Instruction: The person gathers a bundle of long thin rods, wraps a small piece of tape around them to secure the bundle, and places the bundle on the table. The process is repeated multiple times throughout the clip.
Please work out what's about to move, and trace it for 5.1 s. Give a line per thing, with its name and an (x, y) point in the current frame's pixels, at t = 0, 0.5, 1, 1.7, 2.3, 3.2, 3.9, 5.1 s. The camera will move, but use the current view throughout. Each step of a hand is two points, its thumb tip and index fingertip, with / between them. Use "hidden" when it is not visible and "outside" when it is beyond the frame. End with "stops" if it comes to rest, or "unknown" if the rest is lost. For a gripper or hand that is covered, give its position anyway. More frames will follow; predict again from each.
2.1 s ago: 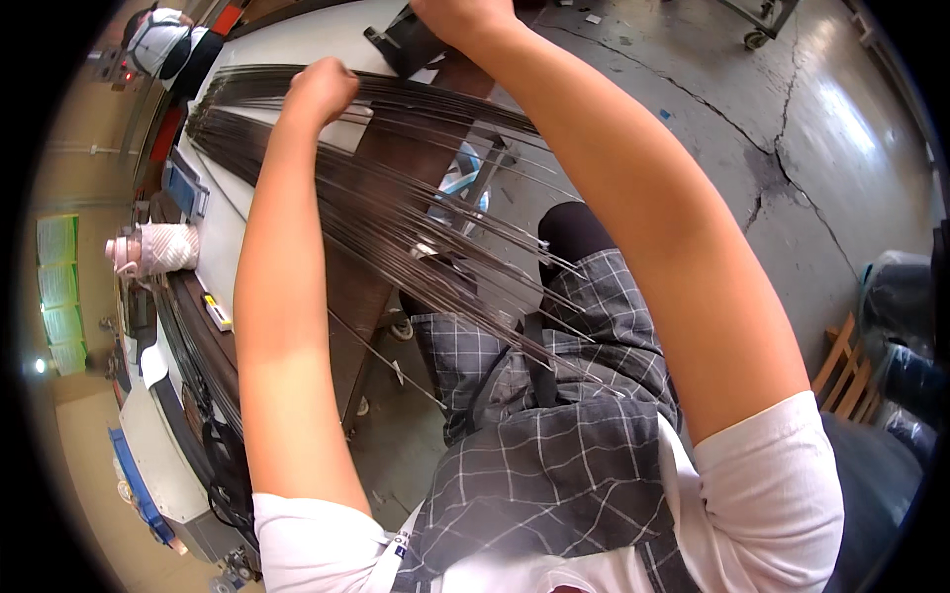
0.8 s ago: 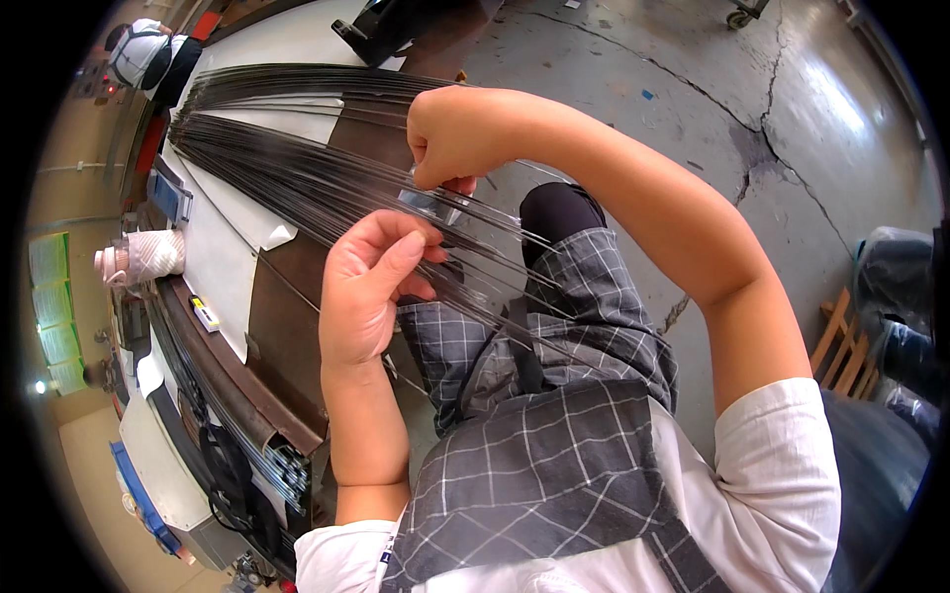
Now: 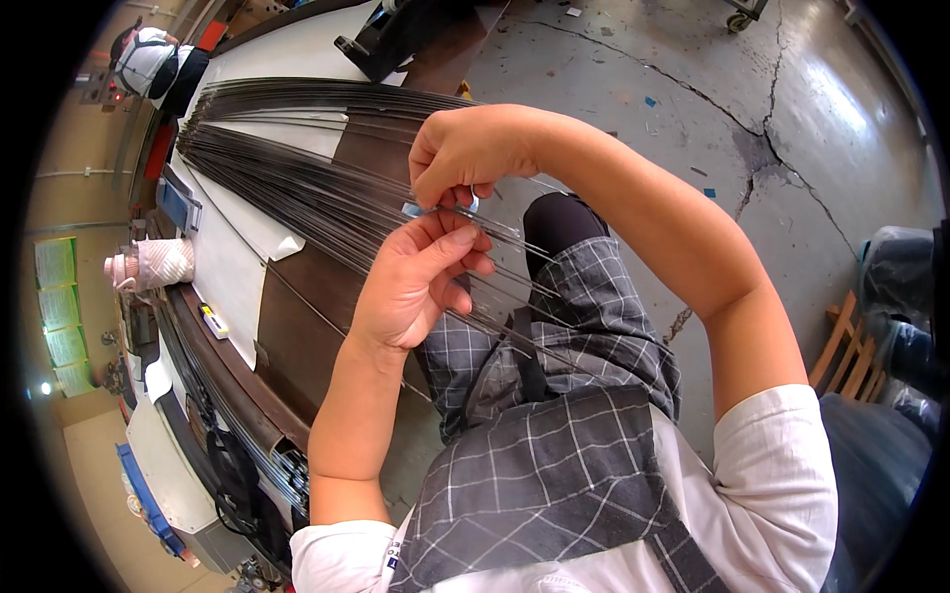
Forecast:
bundle of thin dark rods: (374, 178) (376, 176) (368, 179) (364, 189) (367, 188) (339, 147) (347, 91) hidden
left hand: (464, 226)/(474, 229) (469, 224)/(476, 225) (440, 234)/(466, 221) (463, 243)/(468, 248) (468, 241)/(468, 244) (474, 164)/(481, 179) (333, 46)/(342, 41) (332, 84)/(326, 86)
right hand: (426, 203)/(438, 203) (428, 203)/(439, 202) (421, 209)/(435, 209) (419, 216)/(433, 218) (420, 216)/(427, 222) (426, 164)/(409, 136) (434, 91)/(430, 80) (395, 3)/(407, 4)

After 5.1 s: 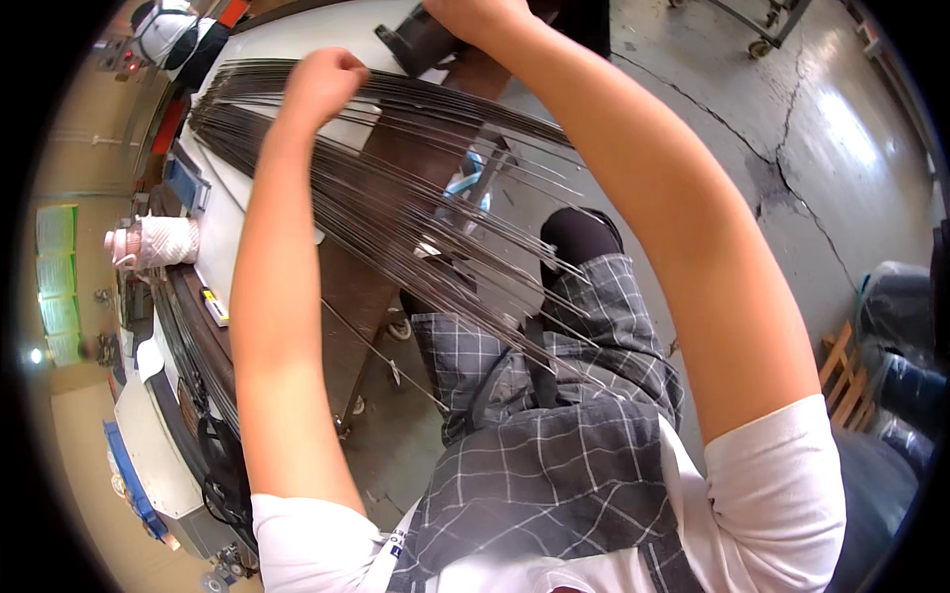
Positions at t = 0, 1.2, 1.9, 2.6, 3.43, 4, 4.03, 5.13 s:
small piece of clear tape: hidden (445, 273) (450, 281) (495, 239) (503, 234) (498, 235) stops
left hand: (363, 75)/(355, 76) (432, 284)/(431, 284) (439, 294)/(436, 292) (494, 252)/(500, 256) (501, 243)/(503, 246) (505, 238)/(509, 233) (507, 237)/(512, 228) (489, 260)/(500, 262)
right hand: outside/(448, 1) (505, 166)/(497, 159) (484, 207)/(478, 199) (466, 215)/(466, 209) (458, 214)/(468, 212) (452, 215)/(464, 217) (450, 216)/(464, 218) (445, 223)/(452, 230)

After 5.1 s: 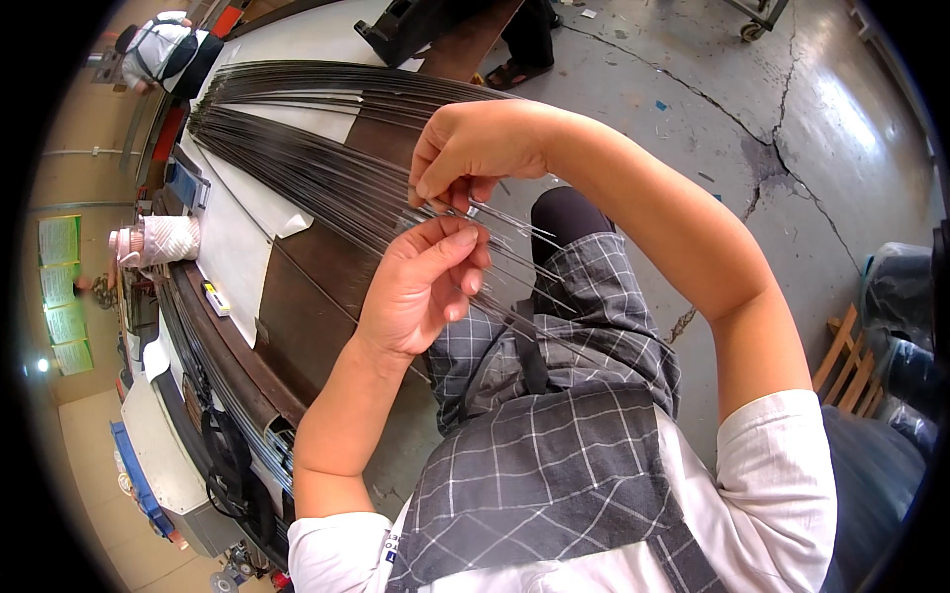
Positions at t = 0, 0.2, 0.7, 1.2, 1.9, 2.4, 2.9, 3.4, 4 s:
bundle of thin dark rods: (380, 170) (379, 174) (360, 164) (340, 142) (367, 91) hidden hidden hidden hidden
left hand: (463, 230)/(476, 232) (463, 227)/(476, 230) (463, 206)/(480, 199) (483, 162)/(481, 163) (419, 141)/(431, 159) (362, 18)/(370, 17) (365, 23)/(360, 27) (363, 35)/(359, 40) (252, 114)/(261, 101)
right hand: (421, 197)/(429, 204) (415, 199)/(422, 201) (413, 179)/(407, 181) (428, 158)/(410, 155) (486, 147)/(484, 137) outside outside outside (438, 159)/(442, 150)

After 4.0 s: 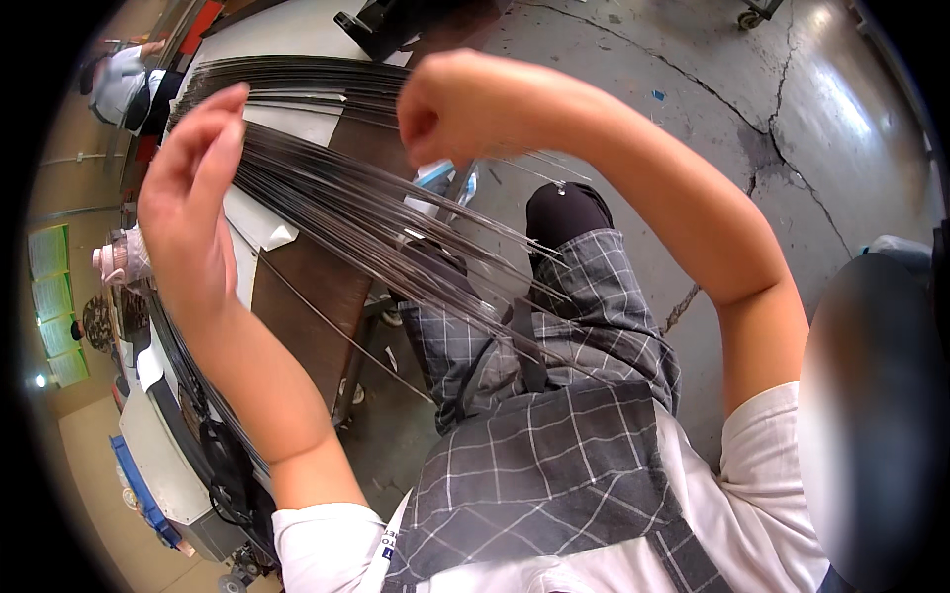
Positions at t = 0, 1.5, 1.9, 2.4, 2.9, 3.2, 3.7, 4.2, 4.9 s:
small piece of clear tape: hidden (314, 350) (316, 355) (330, 350) (332, 337) (323, 351) (330, 366) (350, 347) (360, 337)
left hand: (222, 133)/(232, 118) (313, 366)/(310, 359) (313, 371)/(311, 363) (314, 369)/(316, 356) (316, 353)/(317, 340) (309, 368)/(312, 354) (318, 377)/(321, 366) (337, 362)/(339, 349) (345, 352)/(348, 340)
right hand: (428, 165)/(431, 154) (649, 158)/(628, 155) (606, 155)/(597, 141) (493, 165)/(491, 154) (482, 185)/(473, 172) (505, 192)/(501, 177) (552, 197)/(551, 188) (505, 162)/(501, 153) (448, 188)/(444, 174)

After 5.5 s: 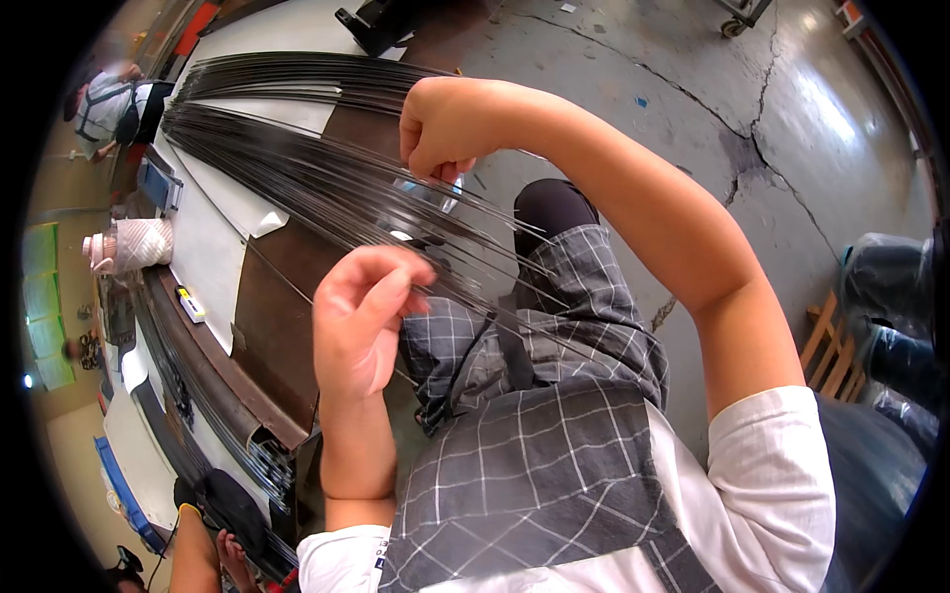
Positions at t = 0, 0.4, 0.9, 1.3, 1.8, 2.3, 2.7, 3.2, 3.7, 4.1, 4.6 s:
bundle of thin dark rods: (368, 156) (358, 148) (361, 148) (362, 148) (356, 151) (353, 154) (352, 155) (352, 160) (303, 162) (270, 147) (296, 108)
small piece of clear tape: (417, 273) (468, 203) (467, 187) (465, 184) (459, 189) (442, 194) hidden hidden hidden hidden hidden
left hand: (398, 276)/(406, 266) (455, 200)/(464, 202) (452, 193)/(461, 195) (455, 188)/(461, 192) (459, 191)/(468, 183) (413, 197)/(458, 218) (446, 212)/(458, 223) (453, 214)/(463, 217) (470, 194)/(479, 188) (477, 160)/(475, 177) (471, 140)/(485, 158)
right hand: (429, 172)/(429, 172) (409, 163)/(417, 164) (407, 165)/(417, 166) (407, 166)/(419, 165) (398, 171)/(413, 174) (395, 178)/(409, 179) (394, 180)/(406, 179) (394, 182)/(405, 186) (396, 169)/(392, 180) (406, 142)/(390, 140) (420, 139)/(410, 127)

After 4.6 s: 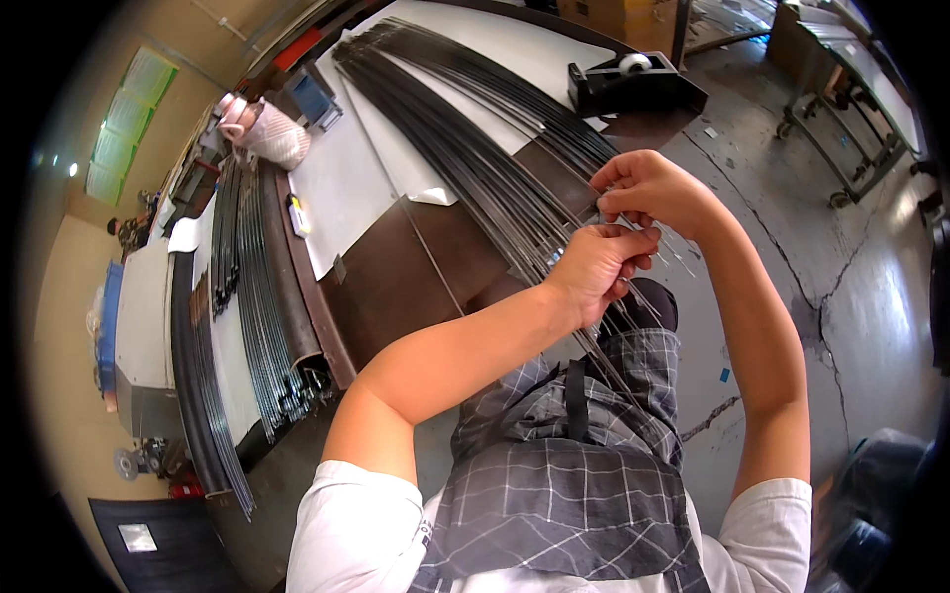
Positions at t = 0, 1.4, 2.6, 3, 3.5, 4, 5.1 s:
small piece of clear tape: hidden hidden (513, 161) (496, 244) (555, 246) (567, 233) (576, 236)
left hand: (647, 226)/(648, 244) (581, 64)/(575, 66) (501, 157)/(505, 154) (479, 241)/(486, 238) (543, 243)/(549, 243) (556, 233)/(559, 237) (567, 236)/(569, 238)
right hand: (608, 205)/(599, 191) (624, 56)/(632, 58) (577, 183)/(580, 182) (584, 212)/(581, 213) (569, 216)/(567, 218) (540, 203)/(547, 210) (541, 209)/(547, 212)

